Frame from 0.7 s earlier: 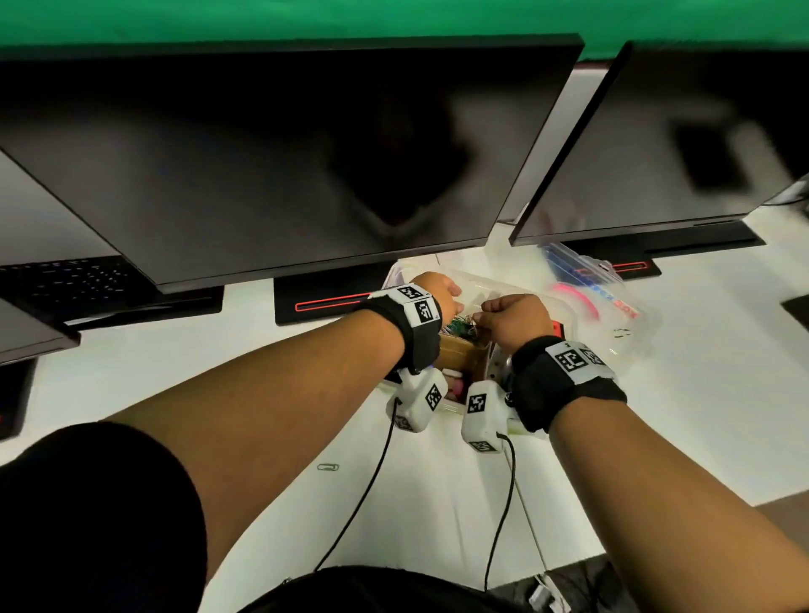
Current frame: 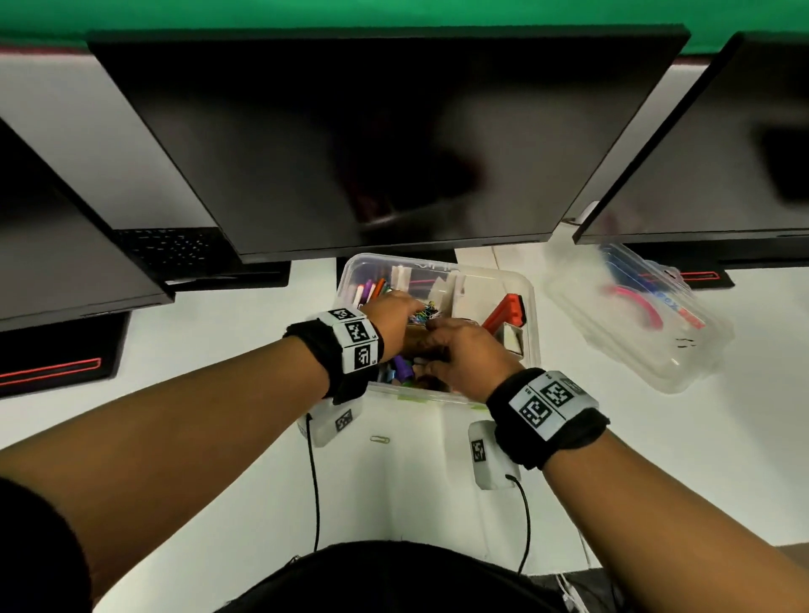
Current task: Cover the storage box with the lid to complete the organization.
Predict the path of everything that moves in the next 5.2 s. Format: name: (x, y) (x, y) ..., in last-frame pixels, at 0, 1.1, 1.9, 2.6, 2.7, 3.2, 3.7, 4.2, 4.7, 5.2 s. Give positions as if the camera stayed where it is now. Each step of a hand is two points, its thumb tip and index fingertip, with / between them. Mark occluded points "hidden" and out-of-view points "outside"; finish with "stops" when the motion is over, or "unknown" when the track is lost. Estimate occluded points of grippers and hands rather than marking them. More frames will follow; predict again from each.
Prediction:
clear plastic lid with pink handle: (638, 313) (638, 313) (638, 313) (638, 313) (640, 308) (612, 328) (506, 283) (365, 309) (373, 315) (375, 332)
clear storage box of stationery: (436, 326) (379, 343) (374, 341) (377, 343) (376, 341) (376, 344) (378, 346) (371, 357) stops
left hand: (399, 330)/(424, 300) (322, 375)/(337, 345) (323, 375)/(325, 330) (314, 372)/(307, 325) (312, 366)/(294, 315) (310, 366)/(292, 322) (309, 367)/(289, 320) (277, 285)/(268, 262) (275, 286)/(263, 294) (269, 325)/(252, 312)
right hand: (426, 362)/(419, 346) (387, 451)/(381, 446) (347, 368)/(332, 372) (566, 337)/(568, 319) (597, 355)/(603, 340) (598, 381)/(587, 358) (577, 298)/(548, 274) (446, 243)/(428, 224) (471, 330)/(478, 295) (463, 336)/(481, 316)

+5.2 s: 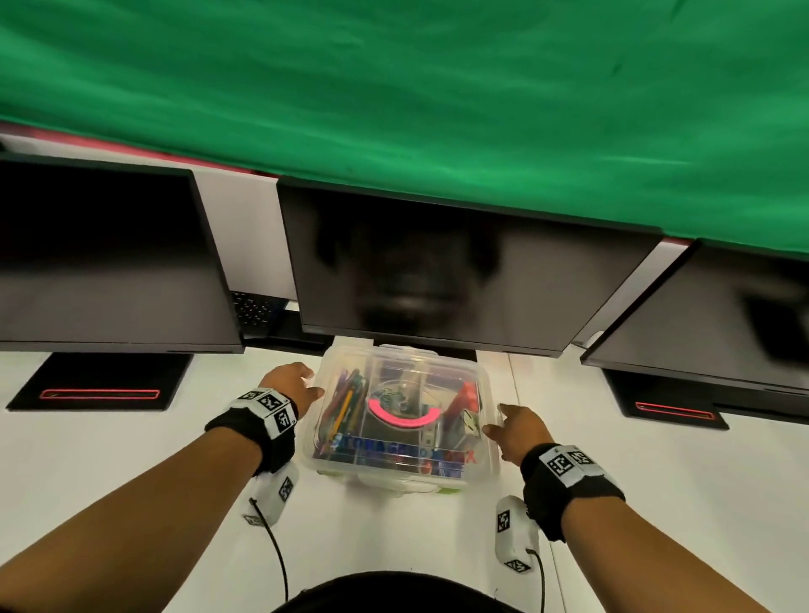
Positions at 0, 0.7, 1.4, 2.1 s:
left hand: (320, 387)/(305, 373) (318, 388)/(312, 373) (391, 485)/(401, 400) (392, 484)/(400, 402)
right hand: (481, 426)/(497, 412) (486, 428)/(497, 418) (425, 422)/(419, 350) (414, 411)/(419, 342)

